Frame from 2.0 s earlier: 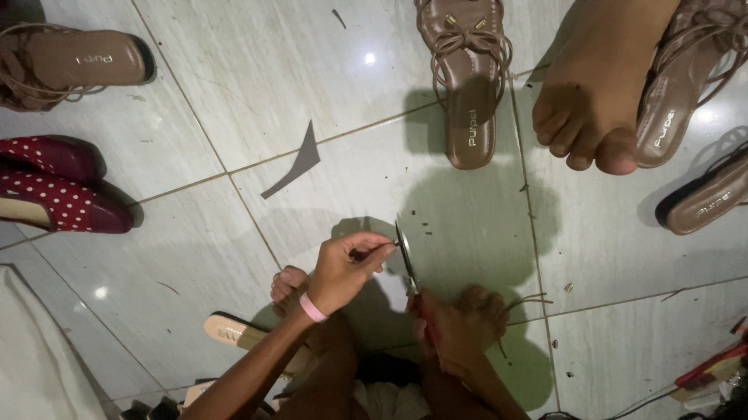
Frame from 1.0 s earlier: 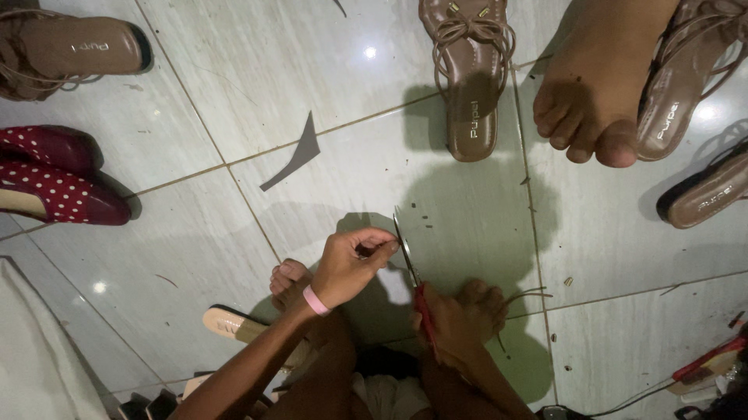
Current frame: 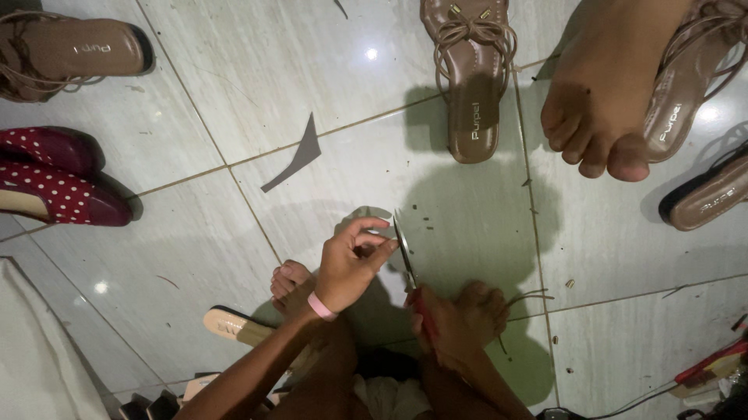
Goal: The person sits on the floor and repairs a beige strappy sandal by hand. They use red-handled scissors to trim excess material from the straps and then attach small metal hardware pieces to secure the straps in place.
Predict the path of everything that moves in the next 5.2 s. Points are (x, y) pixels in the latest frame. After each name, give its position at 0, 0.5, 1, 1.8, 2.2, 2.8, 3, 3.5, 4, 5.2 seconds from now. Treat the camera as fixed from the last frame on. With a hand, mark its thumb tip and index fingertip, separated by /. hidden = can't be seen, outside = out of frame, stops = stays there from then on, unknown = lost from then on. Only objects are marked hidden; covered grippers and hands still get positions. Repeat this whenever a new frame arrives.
red-handled scissors: (414, 283) (412, 284) (414, 285) (435, 282) (420, 287) (417, 284) (406, 261) (527, 270) (522, 248) (523, 248)
small metal strap tip: (394, 238) (393, 243) (392, 244) (389, 234) (400, 240) (375, 223) (367, 218) hidden hidden hidden
left hand: (394, 246)/(388, 226) (393, 247)/(388, 237) (394, 250)/(390, 240) (384, 238)/(387, 230) (390, 242)/(395, 235) (385, 239)/(393, 234) (361, 224)/(364, 217) (354, 241)/(356, 222) (272, 392)/(276, 382) (295, 259)/(305, 271)
right hand: (421, 313)/(412, 305) (417, 316)/(419, 307) (417, 316)/(414, 306) (439, 307)/(425, 296) (433, 318)/(426, 299) (417, 304)/(417, 294) (417, 281)/(413, 277) (523, 272)/(500, 268) (515, 280)/(539, 257) (353, 288)/(367, 239)

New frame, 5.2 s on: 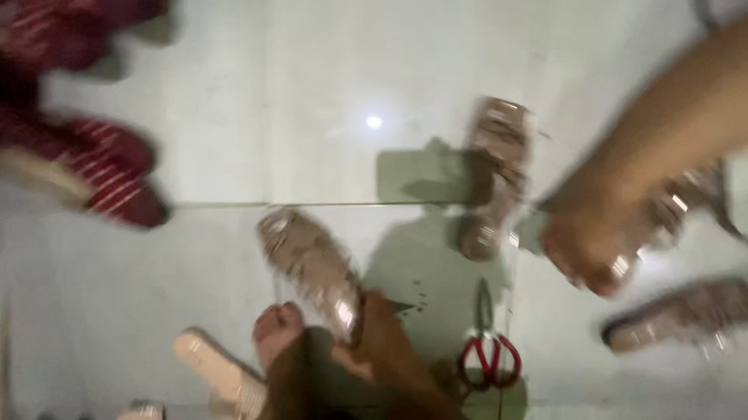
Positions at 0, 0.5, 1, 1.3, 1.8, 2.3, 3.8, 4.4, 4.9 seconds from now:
beige strappy sandal: (313, 274) (324, 317) (324, 317) (324, 317) (324, 317) (324, 317) (345, 323) (388, 331) (383, 328)
left hand: (283, 303)/(288, 317) (280, 310)/(281, 318) (264, 288)/(273, 299) (267, 294)/(273, 303) (275, 314)/(275, 312) (279, 303)/(275, 308) (347, 304)/(332, 281) (384, 314)/(382, 295) (368, 318)/(370, 314)
right hand: (338, 346)/(359, 303) (340, 404)/(355, 359) outside outside outside (519, 396)/(528, 395) (435, 325)/(439, 318) (405, 327)/(428, 303) (403, 327)/(415, 307)

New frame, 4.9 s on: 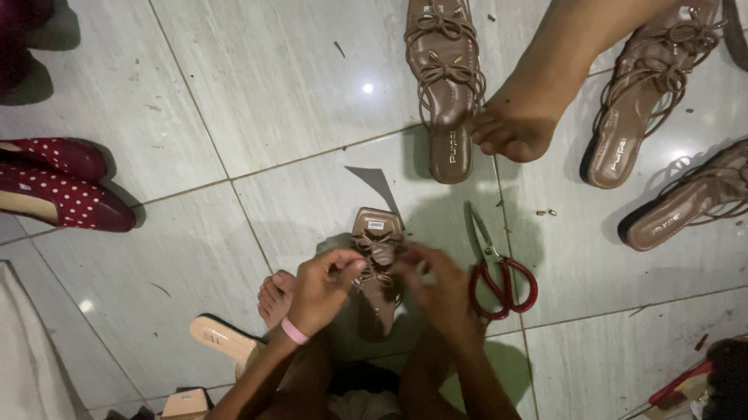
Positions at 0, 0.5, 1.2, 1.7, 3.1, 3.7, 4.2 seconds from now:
left hand: (361, 267)/(364, 263) (349, 236)/(350, 229) (362, 242)/(362, 232) (347, 236)/(346, 227) (389, 254)/(389, 250) (386, 261)/(390, 256) (389, 265)/(389, 262)
right hand: (399, 268)/(407, 245) (416, 237)/(418, 231) (373, 240)/(386, 213) (436, 225)/(442, 211) (405, 245)/(399, 236) (400, 255)/(394, 250) (401, 259)/(395, 256)

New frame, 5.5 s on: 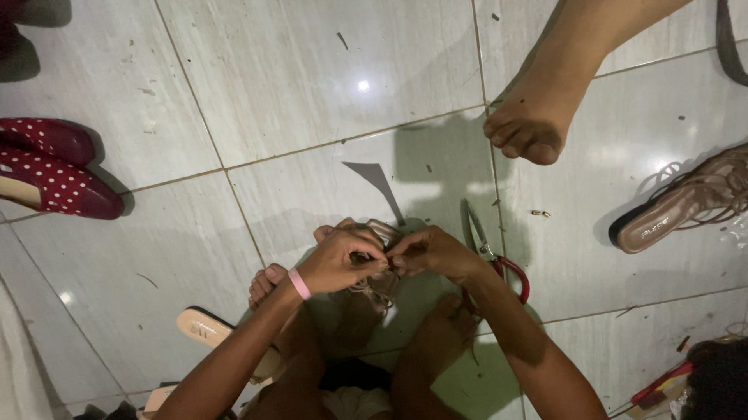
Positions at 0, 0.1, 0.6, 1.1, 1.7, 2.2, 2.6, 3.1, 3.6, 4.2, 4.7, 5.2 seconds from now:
beige strappy sandal: (368, 287) (368, 287) (368, 288) (368, 288) (369, 290) (369, 293) (360, 294) (356, 300) (354, 301) (351, 306) (352, 308) (356, 279)
left hand: (383, 269)/(384, 265) (383, 271)/(384, 265) (381, 271)/(382, 266) (383, 270)/(384, 265) (385, 275)/(384, 271) (384, 279)/(381, 274) (375, 272)/(375, 273) (370, 276)/(369, 277) (368, 280)/(366, 281) (363, 288)/(362, 288) (363, 287)/(365, 287) (359, 257)/(367, 257)
right hand: (396, 262)/(391, 259) (394, 264)/(391, 259) (394, 267)/(391, 262) (398, 266)/(392, 260) (396, 268)/(392, 264) (395, 273)/(393, 267) (391, 275)/(386, 268) (380, 281)/(374, 272) (374, 280)/(374, 270) (385, 276)/(386, 264) (383, 285)/(381, 273) (392, 260)/(390, 250)

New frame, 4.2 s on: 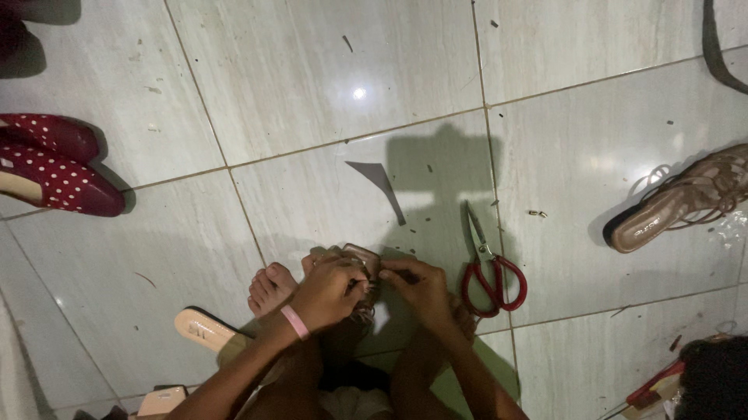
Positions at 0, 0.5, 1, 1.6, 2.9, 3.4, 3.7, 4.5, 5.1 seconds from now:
beige strappy sandal: (351, 306) (352, 307) (356, 279) (357, 279) (346, 283) (353, 281) stops
small metal strap tip: hidden hidden (382, 256) (373, 255) (355, 253) (364, 248) (367, 250) hidden hidden
left hand: (363, 287)/(362, 287) (363, 286)/(365, 286) (360, 256)/(367, 256) (354, 257)/(365, 262) (345, 255)/(347, 254) (359, 259)/(356, 245) (352, 262)/(359, 248) (358, 260)/(357, 237) (365, 252)/(362, 249)
right hand: (385, 275)/(385, 264) (382, 284)/(381, 273) (391, 260)/(389, 250) (382, 259)/(378, 255) (362, 253)/(362, 247) (371, 249)/(369, 244) (377, 252)/(374, 243) (410, 244)/(410, 229) (427, 243)/(435, 226)

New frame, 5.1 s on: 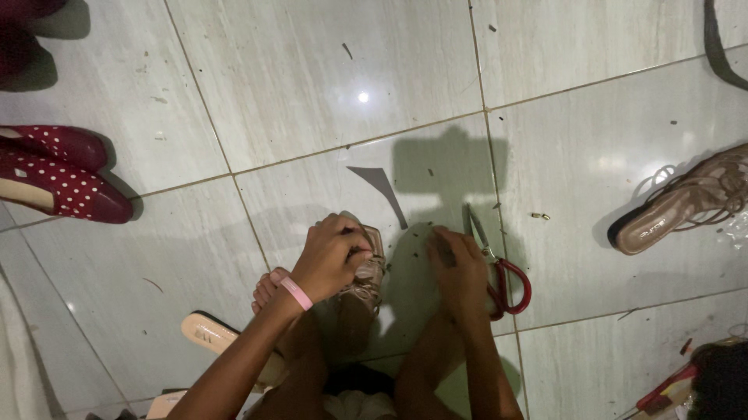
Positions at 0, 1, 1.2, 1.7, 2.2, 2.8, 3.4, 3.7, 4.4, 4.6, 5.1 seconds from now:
beige strappy sandal: (359, 287) (357, 288) (354, 284) (340, 286) (315, 262) (356, 268) (356, 265) (367, 269) stops
left hand: (369, 256)/(365, 253) (341, 267)/(341, 243) (348, 267)/(348, 240) (325, 267)/(320, 252) (291, 243)/(282, 229) (343, 247)/(337, 234) (343, 245)/(337, 229) (357, 244)/(353, 231) (354, 234)/(355, 226) stops
right hand: (430, 246)/(438, 229) (429, 270)/(438, 254) (420, 257)/(427, 248) (405, 274)/(409, 260) (440, 242)/(447, 231) (458, 189)/(463, 182) (441, 229)/(444, 221) (434, 218)/(436, 217) (369, 231)/(371, 227) (369, 229)/(370, 227) (385, 215)/(389, 211)

